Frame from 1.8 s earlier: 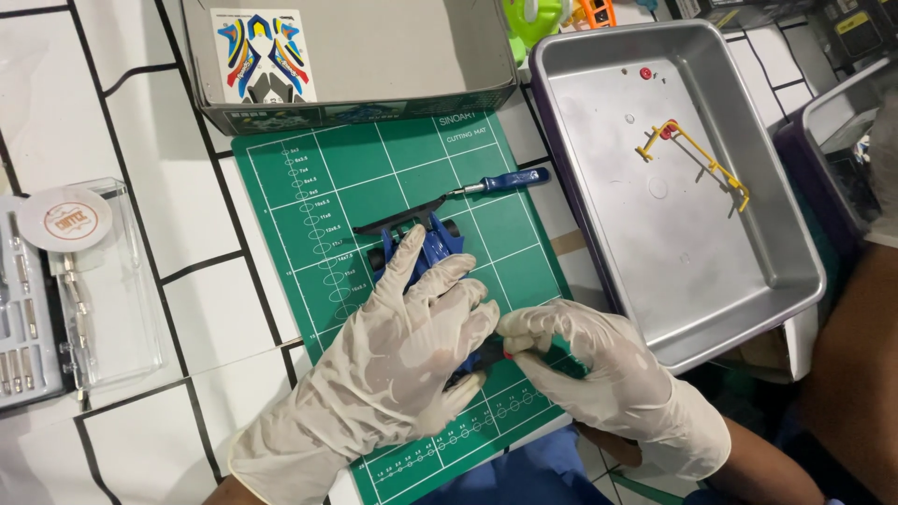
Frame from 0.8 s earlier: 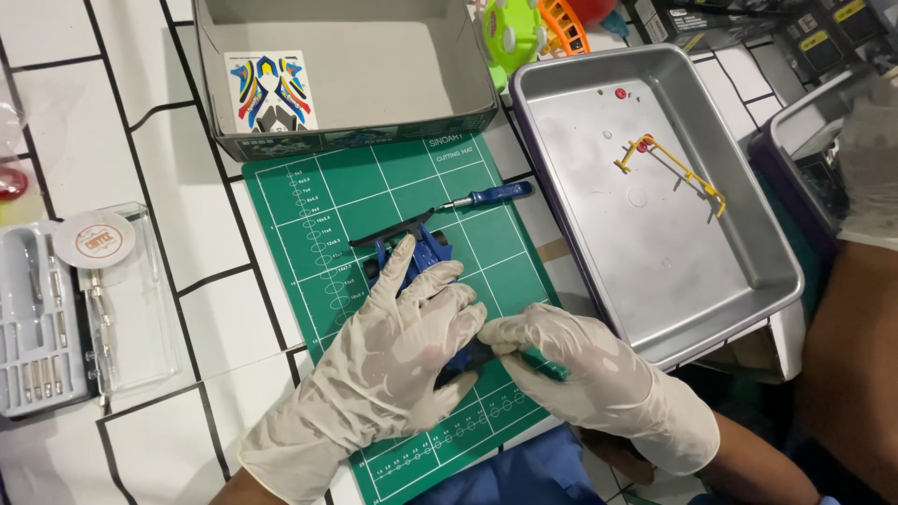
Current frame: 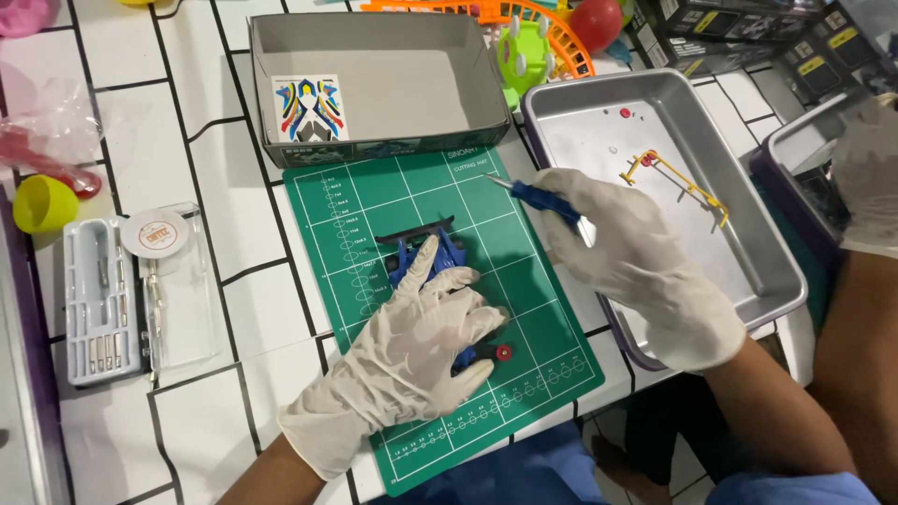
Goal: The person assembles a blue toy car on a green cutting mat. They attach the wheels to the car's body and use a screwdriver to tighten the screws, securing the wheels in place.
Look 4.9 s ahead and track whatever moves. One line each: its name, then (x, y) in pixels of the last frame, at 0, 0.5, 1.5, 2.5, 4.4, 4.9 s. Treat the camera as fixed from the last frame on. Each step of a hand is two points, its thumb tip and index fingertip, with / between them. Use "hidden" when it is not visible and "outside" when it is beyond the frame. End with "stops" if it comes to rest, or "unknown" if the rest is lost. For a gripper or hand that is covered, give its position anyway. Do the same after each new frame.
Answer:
blue-handled screwdriver: (540, 199) (614, 324) (541, 328) (529, 343) (548, 334) (546, 334)
left hand: (491, 368)/(500, 321) (499, 344)/(493, 344) (505, 359)/(466, 270) (508, 362)/(498, 341) (491, 345)/(463, 273) (507, 348)/(522, 338)
right hand: (543, 211)/(525, 191) (625, 334)/(608, 311) (539, 336)/(538, 309) (508, 357)/(529, 338) (527, 348)/(521, 332) (523, 343)/(522, 328)

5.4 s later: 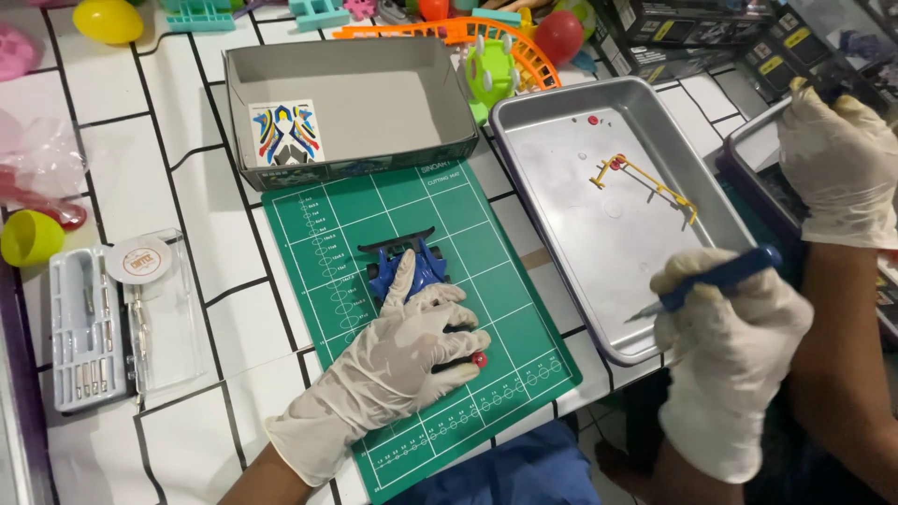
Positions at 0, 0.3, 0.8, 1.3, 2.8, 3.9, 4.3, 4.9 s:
blue toy car: (418, 295) (418, 295) (438, 323) stops
blue-handled screwdriver: (709, 281) (616, 261) stops
small red roller wheel: (615, 164) (615, 164) (615, 164) hidden (456, 416) (429, 402) stops
left hand: (482, 370)/(484, 349) (494, 386)/(496, 341) (466, 324)/(458, 288) (435, 289)/(410, 238) (437, 289)/(389, 247) stops
right hand: (673, 286)/(668, 268) (601, 272)/(612, 274) (655, 156)/(640, 155) (625, 127)/(612, 125) (448, 420)/(446, 397) (417, 405)/(427, 389) (415, 415)/(426, 384) (570, 352)/(571, 320)

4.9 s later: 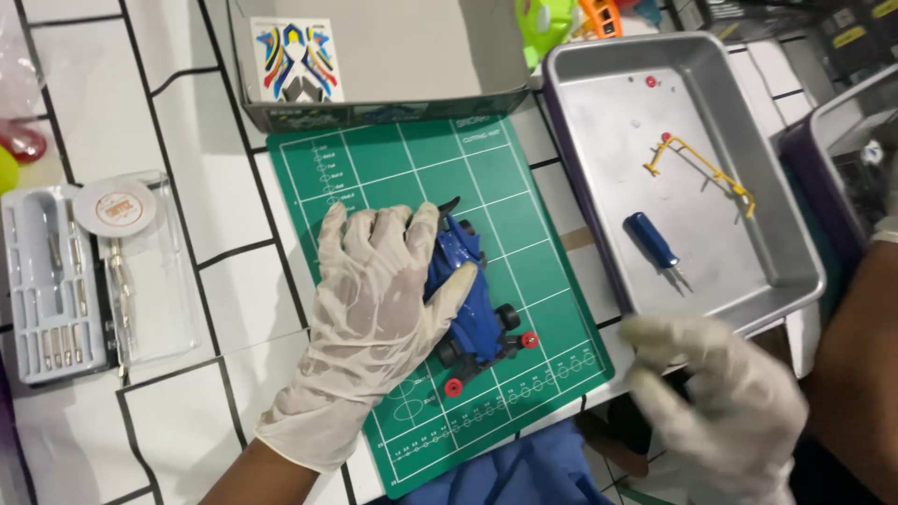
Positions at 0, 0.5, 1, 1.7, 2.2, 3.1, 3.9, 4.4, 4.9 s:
left hand: (473, 264)/(427, 208) (480, 261)/(435, 206) (479, 259)/(426, 202) (483, 261)/(407, 219) stops
right hand: (626, 352)/(634, 317) (675, 72)/(668, 51) (676, 66)/(690, 44) (467, 406)/(475, 394) (453, 392)/(462, 386) (446, 380)/(452, 383) (438, 387)/(442, 384) (442, 382)/(443, 383) (438, 387)/(438, 375)

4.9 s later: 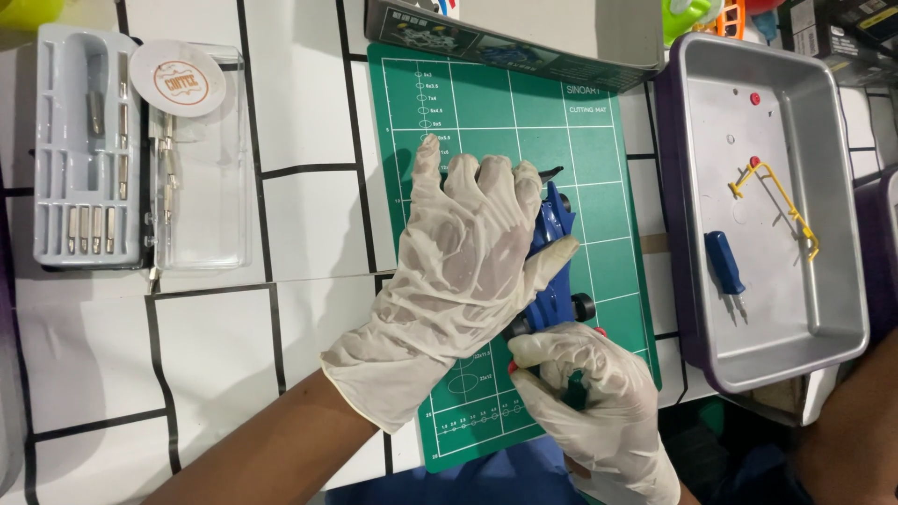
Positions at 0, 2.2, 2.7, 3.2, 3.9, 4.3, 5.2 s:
left hand: (578, 245)/(510, 177) (578, 242)/(510, 170) (582, 237)/(526, 160) (579, 238)/(531, 160) (584, 242)/(529, 162) (586, 244)/(522, 167) (585, 242)/(519, 167)
right hand: (511, 368)/(521, 356) (580, 382)/(590, 381) unknown

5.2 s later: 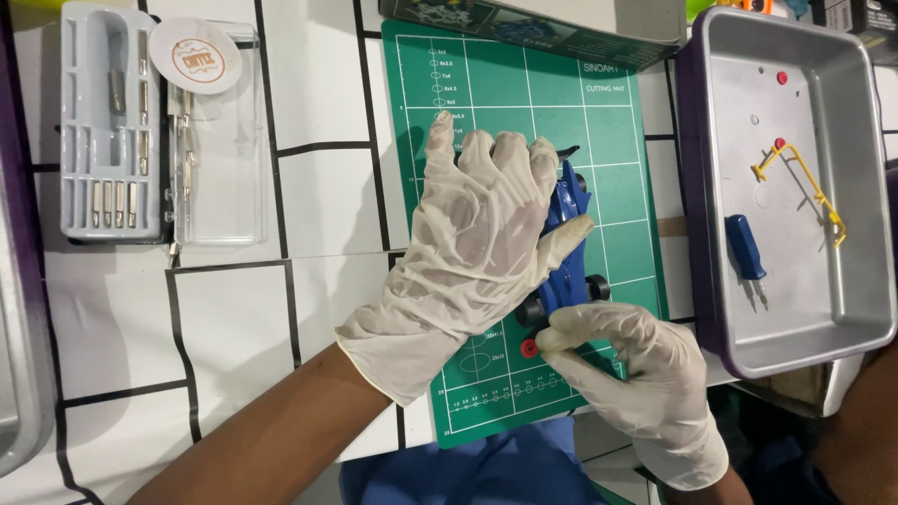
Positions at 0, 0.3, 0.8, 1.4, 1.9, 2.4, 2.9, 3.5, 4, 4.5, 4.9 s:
right hand: (548, 350)/(560, 325) (537, 352)/(555, 321) (534, 359)/(546, 329) (530, 360)/(542, 323) (533, 353)/(539, 311) (534, 356)/(540, 316) (535, 346)/(529, 319) (532, 344)/(526, 323) (537, 340)/(532, 332) (538, 340)/(530, 332) (545, 363)/(539, 327)

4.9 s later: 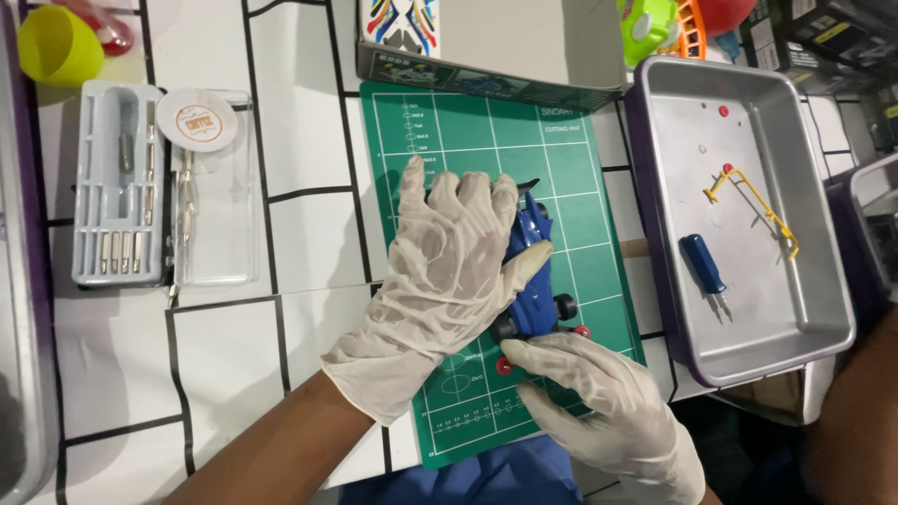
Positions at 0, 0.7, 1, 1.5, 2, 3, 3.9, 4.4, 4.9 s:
blue-handled screwdriver: (706, 271) (705, 265) (785, 258) (618, 355) (577, 352) (577, 388) (560, 389) (565, 392) (554, 393)
left hand: (552, 249)/(496, 184) (562, 266)/(508, 178) (565, 278)/(514, 173) (560, 310)/(547, 190) stops
right hand: (521, 380)/(510, 345) (700, 276)/(711, 249) (781, 255)/(781, 237) (631, 364)/(636, 323) (588, 362)/(599, 320) (585, 396)/(553, 382) (577, 407)/(506, 382) (574, 401)/(528, 391) (543, 421)/(528, 385)

